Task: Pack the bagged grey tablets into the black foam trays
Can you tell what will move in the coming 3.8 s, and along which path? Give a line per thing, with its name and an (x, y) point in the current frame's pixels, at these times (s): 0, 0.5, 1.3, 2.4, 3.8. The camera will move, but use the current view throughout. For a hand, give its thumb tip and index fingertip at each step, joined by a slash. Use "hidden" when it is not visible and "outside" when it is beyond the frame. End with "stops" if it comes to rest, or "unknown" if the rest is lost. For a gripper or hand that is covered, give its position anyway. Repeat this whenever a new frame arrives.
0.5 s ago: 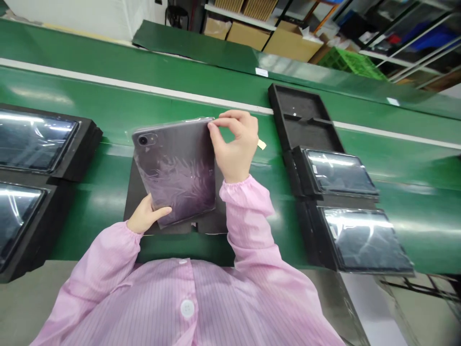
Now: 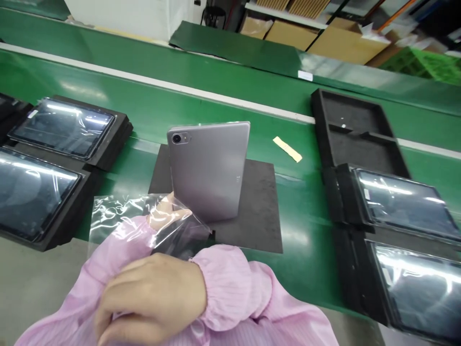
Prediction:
grey tablet in clear film: (209, 171) (204, 171) (211, 196) (249, 198) (249, 198)
left hand: (191, 210)/(193, 196) (192, 209)/(190, 194) (190, 206)/(185, 211) unknown
right hand: outside/(102, 338) (263, 185)/(261, 175) (243, 216)/(236, 210) (220, 195)/(219, 195) (209, 217)/(216, 204)

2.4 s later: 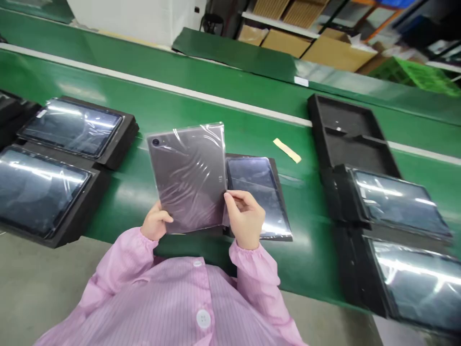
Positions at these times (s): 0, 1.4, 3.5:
grey tablet in clear film: (257, 195) (257, 195) (452, 282)
grey tablet in clear film: (189, 180) (183, 178) (307, 157)
black foam tray: (225, 197) (225, 197) (372, 216)
right hand: (228, 194)/(226, 193) (219, 215)/(223, 203) outside

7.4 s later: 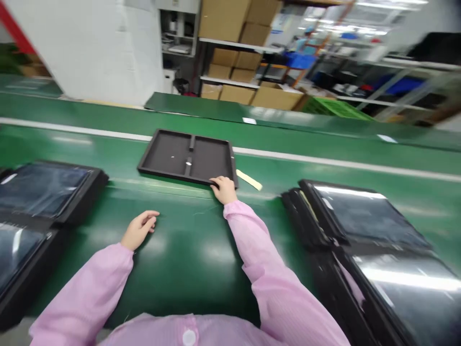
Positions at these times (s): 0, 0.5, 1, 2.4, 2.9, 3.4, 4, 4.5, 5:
grey tablet in clear film: (42, 188) (42, 193) (47, 192) (169, 233) (168, 237) (147, 248) (148, 242) stops
grey tablet in clear film: (14, 258) outside outside (238, 249) (237, 246) (228, 246) (221, 246) stops
black foam tray: (32, 221) (25, 228) (31, 225) (203, 241) (202, 244) (184, 249) (184, 239) stops
left hand: (159, 217)/(160, 216) outside outside outside/(248, 320) (134, 296)/(142, 268) (110, 314)/(118, 303) (96, 320)/(92, 328) (116, 337)/(124, 323) (112, 333)/(120, 323)
right hand: (213, 186)/(211, 181) (171, 188)/(173, 178) (103, 181)/(118, 170) (248, 200)/(247, 204) (250, 208)/(245, 207) (237, 219)/(244, 205) (175, 268)/(169, 257) (146, 281)/(122, 273) outside

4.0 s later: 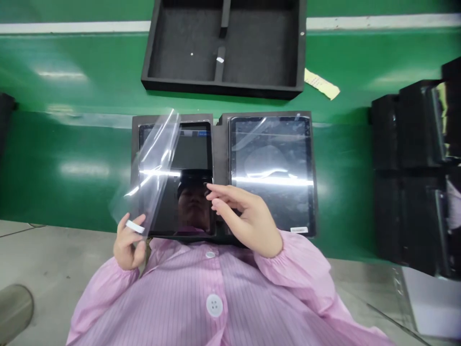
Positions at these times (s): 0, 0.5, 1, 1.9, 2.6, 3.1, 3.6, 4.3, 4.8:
left hand: (142, 236)/(141, 241) (162, 244)/(167, 235) (158, 241)/(163, 235) (249, 232)/(256, 217) (234, 230)/(247, 218) (218, 222)/(243, 217) (215, 219)/(243, 214) (215, 218)/(229, 215) (215, 211)/(236, 210)
right hand: (215, 200)/(204, 189) (182, 214)/(152, 209) (199, 274)/(198, 291) (354, 203)/(342, 194) (312, 177)/(310, 157) (305, 129)/(299, 130) (218, 344)/(222, 344) unknown

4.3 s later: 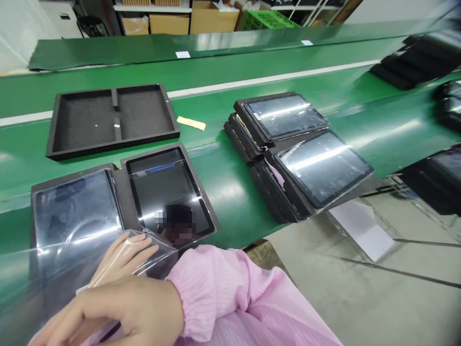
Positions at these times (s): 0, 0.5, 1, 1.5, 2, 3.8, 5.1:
grey tablet in clear film: (78, 219) (78, 219) (78, 219) (85, 228) (92, 227) (14, 207) (27, 236)
grey tablet in clear film: (170, 197) (170, 197) (170, 197) (168, 197) (166, 198) (58, 183) (65, 218)
left hand: (140, 259)/(154, 248) (141, 250)/(155, 241) (146, 238)/(149, 238) (71, 258)/(45, 264) (73, 247)/(50, 247) unknown

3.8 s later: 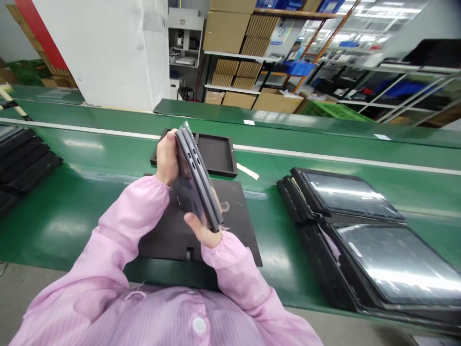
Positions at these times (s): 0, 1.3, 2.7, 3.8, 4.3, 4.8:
grey tablet in clear film: (194, 181) (206, 192) (206, 210) (203, 191) (190, 179) (196, 173)
grey tablet in clear film: (205, 178) (213, 194) (215, 213) (212, 183) (198, 179) (202, 173)
left hand: (165, 132)/(182, 147) (197, 136)/(202, 157) (195, 155)/(209, 171) (175, 133)/(191, 148) (175, 123)/(191, 138) (177, 120)/(192, 139)
right hand: (180, 219)/(188, 178) (217, 203)/(210, 179) (205, 233)/(206, 189) (202, 237)/(201, 192) (200, 216)/(192, 188) (211, 208)/(195, 186)

